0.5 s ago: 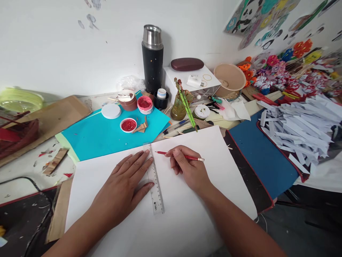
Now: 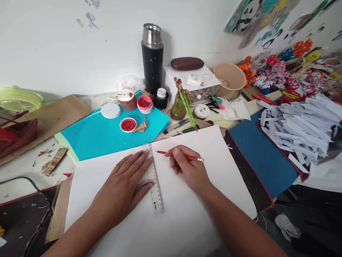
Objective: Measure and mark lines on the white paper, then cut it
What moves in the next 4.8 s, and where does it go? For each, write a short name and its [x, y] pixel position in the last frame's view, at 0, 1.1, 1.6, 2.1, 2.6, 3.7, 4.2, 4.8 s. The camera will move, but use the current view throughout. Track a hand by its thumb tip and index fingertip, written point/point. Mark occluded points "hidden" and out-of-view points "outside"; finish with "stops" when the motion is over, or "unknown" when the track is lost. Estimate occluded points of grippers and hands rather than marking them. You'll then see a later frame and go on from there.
red pencil: [180, 156] [179, 157] [178, 156] [176, 155] [174, 147] [169, 149] [169, 150] [171, 156]
right hand: [173, 147]/[165, 158] [172, 148]/[165, 160] [172, 148]/[165, 159] [169, 146]/[164, 157] [166, 138]/[162, 148] [159, 142]/[156, 150] [159, 142]/[157, 152] [161, 149]/[159, 160]

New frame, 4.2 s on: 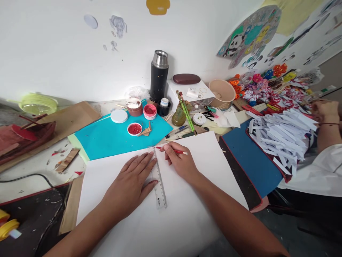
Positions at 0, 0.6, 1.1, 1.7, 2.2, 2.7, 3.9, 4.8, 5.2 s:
clear plastic ruler: [157, 178] [157, 178] [157, 178] [157, 178] [157, 178] [157, 178] [155, 186] [133, 220] [133, 231]
red pencil: [172, 151] [173, 155] [174, 161] [178, 169] [180, 173] [181, 173] [183, 166] [189, 164] [200, 174]
left hand: [156, 180]/[158, 159] [156, 180]/[157, 159] [156, 180]/[158, 158] [156, 180]/[157, 158] [156, 180]/[157, 159] [156, 181]/[156, 160] [149, 174]/[153, 164] [112, 218]/[108, 220] [108, 242]/[106, 247]
right hand: [164, 143]/[161, 152] [166, 149]/[163, 160] [168, 155]/[165, 165] [173, 164]/[169, 176] [175, 169]/[171, 182] [179, 167]/[173, 179] [181, 166]/[173, 174] [191, 166]/[181, 173] [204, 178]/[192, 182]

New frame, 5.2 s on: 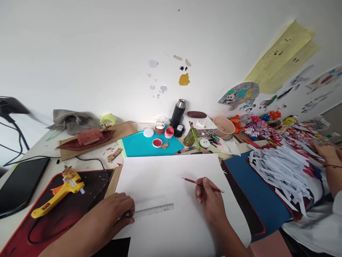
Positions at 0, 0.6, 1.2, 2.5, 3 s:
large white paper sheet: [176, 204] [176, 204] [176, 204] [167, 197] [165, 201]
clear plastic ruler: [149, 211] [147, 208] [149, 205] [150, 207] [139, 134]
red pencil: [203, 185] [197, 184] [168, 183] [138, 145] [138, 145]
left hand: [132, 213]/[128, 219] [136, 201]/[139, 201] [151, 176]/[150, 179] [136, 206]/[138, 206] [131, 137]/[129, 139]
right hand: [203, 176]/[195, 184] [197, 174]/[190, 184] [165, 178]/[157, 182] [233, 196]/[228, 199] [235, 198]/[231, 196]

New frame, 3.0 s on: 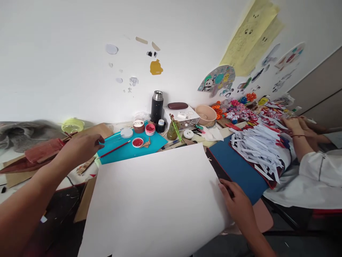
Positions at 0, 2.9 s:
large white paper sheet: [156, 200] [108, 178]
left hand: [103, 142]/[103, 144] outside/[66, 242]
right hand: [221, 184]/[218, 182] [178, 206]/[166, 190]

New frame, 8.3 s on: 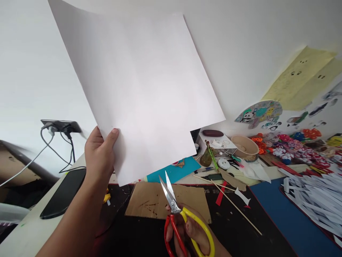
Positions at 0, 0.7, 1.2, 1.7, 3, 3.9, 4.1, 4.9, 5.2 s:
large white paper sheet: [143, 93] [123, 85] [141, 87] [144, 90] [153, 90] [155, 91] [154, 92] [154, 92] [146, 89]
scissors with red and yellow handles: [176, 210] [159, 186] [163, 189] [163, 192] [163, 193] [143, 193] [143, 192] [157, 183] [156, 192]
left hand: [120, 129]/[116, 124] [106, 125]/[101, 124] [115, 127]/[111, 126] [117, 126]/[114, 125] [122, 127]/[120, 124] [126, 129]/[125, 126] [126, 129]/[125, 126] [126, 129]/[124, 125] [120, 127]/[117, 123]
right hand: [187, 225]/[166, 211] [162, 201]/[152, 188] [156, 198]/[155, 190] [157, 202]/[154, 190] [157, 200]/[155, 194] [135, 198]/[133, 197] [136, 196]/[133, 195] [152, 184]/[147, 184] [150, 201]/[145, 193]

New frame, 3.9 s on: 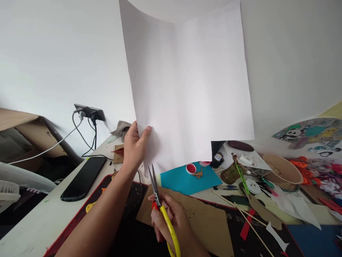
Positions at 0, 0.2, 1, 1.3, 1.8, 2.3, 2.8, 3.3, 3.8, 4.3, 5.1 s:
large white paper sheet: [188, 89] [188, 90] [187, 91] [179, 85] [179, 85] [184, 89] [183, 84] [181, 86] [183, 89] stops
scissors with red and yellow handles: [159, 203] [158, 201] [175, 194] [172, 205] [174, 211] [174, 201] [174, 200] [176, 201] stops
left hand: [151, 127]/[149, 123] [151, 127]/[149, 123] [151, 127]/[148, 122] [145, 124]/[142, 119] [142, 123]/[138, 117] [145, 123]/[141, 118] [143, 123]/[140, 117] [145, 124]/[141, 115] [146, 124]/[142, 117] stops
right hand: [151, 208]/[146, 202] [152, 206]/[147, 200] [170, 196]/[162, 191] [167, 216]/[159, 201] [167, 224]/[161, 207] [168, 209]/[162, 198] stops

